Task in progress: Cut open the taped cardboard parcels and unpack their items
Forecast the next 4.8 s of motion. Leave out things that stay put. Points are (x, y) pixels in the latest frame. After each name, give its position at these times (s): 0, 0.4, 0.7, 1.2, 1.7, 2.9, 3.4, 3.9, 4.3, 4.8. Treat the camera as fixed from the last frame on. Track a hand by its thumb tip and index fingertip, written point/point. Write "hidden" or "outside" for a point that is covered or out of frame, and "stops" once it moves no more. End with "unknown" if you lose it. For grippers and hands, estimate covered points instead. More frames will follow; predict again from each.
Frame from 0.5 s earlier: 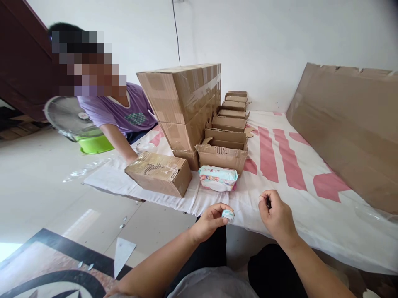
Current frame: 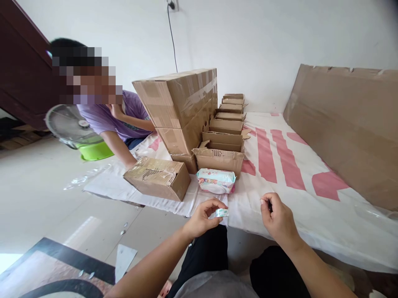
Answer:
small wad of clear tape: (222, 213) (212, 204) (199, 190) (195, 185) (148, 138) (134, 139) (133, 134) hidden hidden hidden
small taped cardboard parcel: (157, 179) (157, 179) (157, 179) (157, 179) (157, 179) (157, 179) (157, 179) (157, 179) (162, 181) (186, 209)
green-handled knife: hidden hidden hidden hidden hidden (307, 224) (307, 224) (307, 224) (307, 224) (292, 219)
left hand: (223, 219)/(224, 210) (215, 210)/(217, 201) (204, 195)/(204, 191) (198, 186)/(200, 183) (151, 134)/(150, 136) (151, 133)/(145, 137) (154, 125)/(147, 130) (150, 146)/(141, 145) (143, 172)/(139, 170) (166, 199)/(163, 183)
right hand: (264, 200)/(264, 203) (266, 201)/(264, 203) (261, 204)/(257, 205) (246, 213)/(238, 209) (282, 201)/(276, 196) (273, 209)/(274, 204) (273, 209)/(274, 207) (273, 210)/(274, 206) (271, 211)/(273, 207) (284, 217)/(283, 209)

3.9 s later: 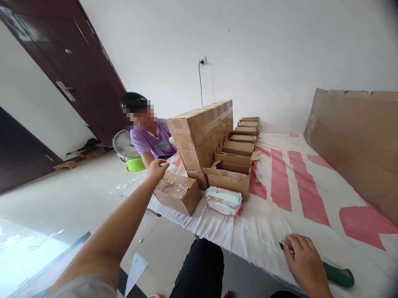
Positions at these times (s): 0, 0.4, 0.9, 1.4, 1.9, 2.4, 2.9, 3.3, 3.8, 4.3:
small taped cardboard parcel: (177, 193) (177, 194) (193, 224) (263, 241) (259, 243) (262, 243) (260, 240) stops
green-handled knife: (330, 272) (330, 272) (309, 260) (328, 258) (258, 224) (266, 231) (300, 248) (337, 251) (294, 244) (338, 245)
left hand: (172, 164)/(166, 162) (164, 185)/(162, 183) (176, 210)/(177, 196) (234, 233)/(232, 204) (231, 235)/(230, 204) (231, 235)/(231, 205) (232, 232)/(231, 205) (231, 231)/(232, 210) (233, 236)/(236, 214) (232, 234)/(233, 207)
right hand: (283, 243)/(285, 239) (281, 243)/(284, 239) (297, 254)/(296, 245) (329, 264)/(322, 247) (267, 227)/(255, 216) (274, 229)/(265, 230) (319, 250)/(303, 247) (349, 256)/(326, 238) (309, 248)/(292, 240) (345, 248)/(325, 232)

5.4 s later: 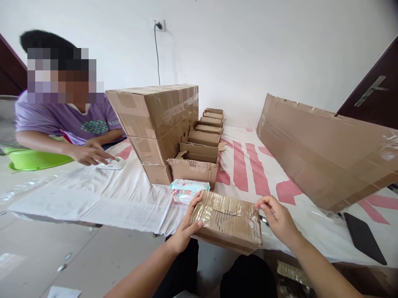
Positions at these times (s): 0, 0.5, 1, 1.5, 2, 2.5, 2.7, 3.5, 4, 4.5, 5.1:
small taped cardboard parcel: (226, 222) (226, 223) (225, 223) (225, 223) (227, 224) (224, 222) (223, 221) (225, 224) (229, 225) (228, 234) (228, 233)
right hand: (262, 204)/(259, 208) (254, 215)/(248, 215) (254, 217)/(249, 219) (252, 213)/(249, 220) (269, 218)/(270, 224) (289, 241)/(290, 246) (288, 246)/(287, 249) (274, 245)/(267, 238) (278, 243)/(274, 236) (275, 241)/(273, 240) (286, 242)/(272, 210)

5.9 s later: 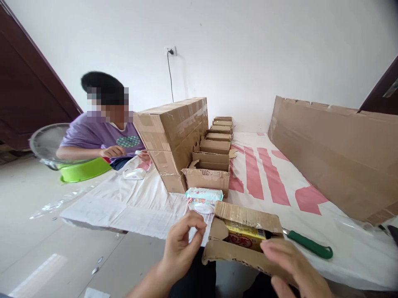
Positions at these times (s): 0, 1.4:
left hand: (200, 229)/(206, 231) (197, 206)/(190, 191)
right hand: (273, 266)/(265, 245) (223, 199)/(232, 203)

